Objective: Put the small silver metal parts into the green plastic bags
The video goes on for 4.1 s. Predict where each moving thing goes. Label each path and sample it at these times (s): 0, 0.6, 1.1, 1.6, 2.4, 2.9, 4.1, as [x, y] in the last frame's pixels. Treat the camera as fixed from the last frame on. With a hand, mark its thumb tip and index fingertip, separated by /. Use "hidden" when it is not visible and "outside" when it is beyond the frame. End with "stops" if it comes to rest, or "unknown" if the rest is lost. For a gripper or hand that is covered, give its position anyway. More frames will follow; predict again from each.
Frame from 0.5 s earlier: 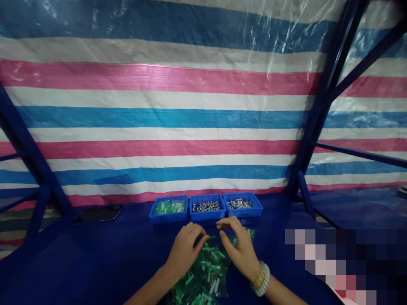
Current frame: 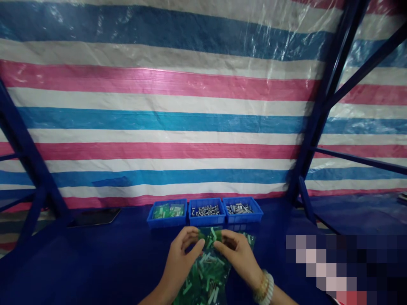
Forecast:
green plastic bag with metal parts: [209, 239] [213, 246] [209, 237] [169, 208] [160, 211] stops
green plastic bag with metal parts: hidden hidden hidden [206, 264] [208, 261] [204, 254] [210, 250]
left hand: [206, 241]/[201, 236] [196, 253]/[204, 264] [202, 240]/[199, 239] [164, 208]/[160, 202] [209, 271]/[207, 254] [202, 254]/[203, 250] [195, 251]/[204, 258]
right hand: [212, 243]/[212, 244] [229, 242]/[221, 252] [222, 239]/[218, 224] [216, 242]/[210, 232] [229, 230]/[223, 230] [269, 224]/[275, 225] [222, 245]/[219, 252]

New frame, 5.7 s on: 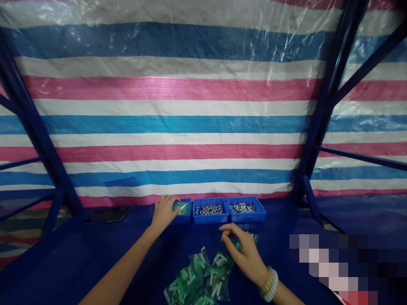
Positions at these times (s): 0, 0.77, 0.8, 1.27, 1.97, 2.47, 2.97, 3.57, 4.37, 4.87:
small silver metal part: [203, 249] [203, 247] [203, 247] [211, 237] [214, 240] [211, 203] hidden hidden hidden hidden
green plastic bag with metal parts: [200, 262] [200, 262] [200, 262] [200, 262] [200, 262] [200, 262] [202, 258] [210, 233] [215, 239] [216, 241]
left hand: [178, 206]/[180, 202] [202, 245]/[203, 242] [202, 245]/[204, 241] [210, 234]/[211, 238] [217, 247]/[216, 246] [211, 204]/[212, 199] [199, 262]/[205, 253] [208, 232]/[202, 225] [207, 242]/[211, 248] [204, 247]/[209, 257]
right hand: [225, 235]/[220, 232] [226, 235]/[220, 234] [226, 236]/[220, 234] [217, 248]/[213, 240] [217, 237]/[215, 250] [229, 222]/[225, 234] [224, 229]/[220, 241] [220, 232]/[219, 230] [225, 241]/[222, 245] [231, 243]/[224, 251]

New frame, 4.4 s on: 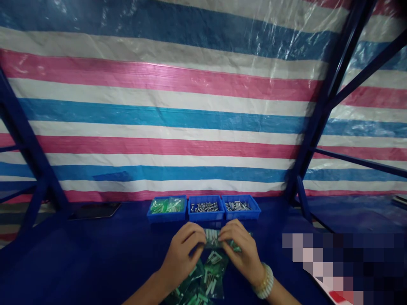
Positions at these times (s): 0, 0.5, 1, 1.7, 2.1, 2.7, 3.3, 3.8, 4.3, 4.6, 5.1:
green plastic bag with metal parts: [212, 238] [213, 240] [197, 218] [177, 205] stops
green plastic bag with metal parts: [191, 273] [191, 273] [191, 273] [191, 273] [194, 264] [202, 248] [204, 242] [197, 232] [160, 205] stops
green plastic bag with metal parts: [173, 289] [173, 289] [173, 289] [173, 289] [173, 289] [173, 289] [173, 289] [173, 289] [173, 289] [173, 289] [181, 276]
left hand: [203, 240]/[207, 247] [201, 246]/[206, 257] [191, 217]/[187, 210] [184, 223]/[187, 222] [189, 271]/[195, 254] [204, 248]/[200, 235] [190, 245]/[196, 257] [193, 228]/[188, 223] [156, 206]/[155, 201] [156, 205]/[155, 200] [178, 289]/[182, 264]
right hand: [222, 240]/[219, 244] [228, 241]/[221, 250] [221, 234]/[215, 232] [223, 233]/[217, 234] [221, 234]/[215, 236] [210, 244]/[215, 244] [225, 247]/[217, 255] [219, 235]/[217, 223] [220, 234]/[217, 228] [217, 238]/[216, 231] [219, 237]/[215, 235]

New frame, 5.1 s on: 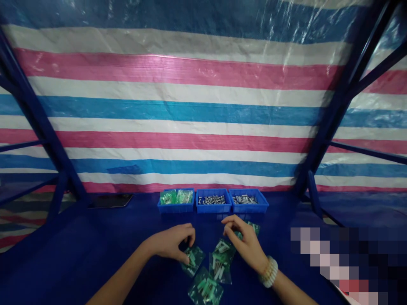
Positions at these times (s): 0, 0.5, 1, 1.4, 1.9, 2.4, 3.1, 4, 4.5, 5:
green plastic bag with metal parts: [192, 259] [199, 240] [211, 230] [216, 229] [216, 228] [212, 229] [185, 195] [185, 195] [185, 195] hidden
green plastic bag with metal parts: [219, 269] [219, 269] [219, 269] [219, 269] [219, 269] [219, 269] [219, 269] [212, 226] [219, 235] [200, 201]
left hand: [188, 271]/[191, 250] [195, 248]/[196, 231] [208, 230]/[203, 226] [202, 232]/[208, 241] [200, 234]/[206, 242] [207, 228]/[207, 219] [183, 195]/[188, 187] [209, 228]/[206, 217] [208, 242]/[215, 251] [196, 201]/[196, 198]
right hand: [226, 227]/[222, 225] [223, 232]/[219, 235] [219, 232]/[220, 221] [229, 230]/[226, 236] [234, 233]/[226, 240] [228, 229]/[222, 219] [229, 227]/[224, 221] [224, 226]/[223, 218] [235, 234]/[226, 242] [237, 216]/[233, 215]

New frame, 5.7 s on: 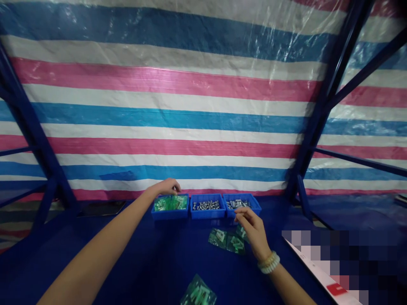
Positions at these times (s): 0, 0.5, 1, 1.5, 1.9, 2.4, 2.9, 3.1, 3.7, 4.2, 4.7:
green plastic bag with metal parts: [218, 238] [219, 236] [211, 237] [212, 237] [201, 216] [179, 200] stops
green plastic bag with metal parts: [236, 245] [236, 245] [236, 245] [236, 245] [236, 245] [236, 245] [236, 242] [234, 242] [209, 239] [213, 241] [209, 239]
left hand: [182, 191]/[180, 191] [204, 235]/[207, 225] [204, 238]/[202, 241] [200, 240]/[202, 239] [193, 213]/[193, 211] [182, 190]/[180, 191] [176, 182]/[182, 183] [182, 198]/[191, 198] [204, 235]/[200, 230] [199, 254]/[210, 260] [206, 239]/[204, 230]
right hand: [237, 214]/[234, 213] [220, 239]/[219, 234] [215, 236]/[217, 238] [224, 237]/[218, 237] [223, 228]/[220, 222] [236, 215]/[234, 214] [235, 231]/[231, 223] [232, 244]/[228, 234] [215, 236]/[217, 233] [229, 241]/[221, 251] [218, 239]/[216, 219]

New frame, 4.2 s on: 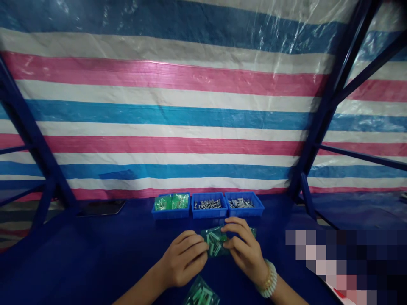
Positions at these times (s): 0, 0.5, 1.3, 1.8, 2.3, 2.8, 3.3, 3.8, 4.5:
green plastic bag with metal parts: [215, 241] [211, 240] [161, 205] [162, 202] [162, 202] [162, 202] [162, 202] hidden hidden
green plastic bag with metal parts: [251, 234] [251, 234] [251, 234] [246, 233] [214, 240] [215, 239] [214, 236] [190, 207] [162, 203]
left hand: [200, 255]/[212, 261] [208, 239]/[205, 230] [165, 195]/[163, 197] [178, 205]/[185, 203] [211, 243]/[208, 231] [205, 248]/[213, 257] [208, 240]/[206, 234] [185, 206]/[184, 205] [162, 191]/[164, 192]
right hand: [232, 242]/[224, 252] [220, 240]/[218, 219] [239, 216]/[236, 210] [251, 238]/[255, 234] [219, 239]/[223, 236] [230, 237]/[223, 246] [223, 236]/[223, 232] [220, 234]/[218, 222] [219, 234]/[216, 228]

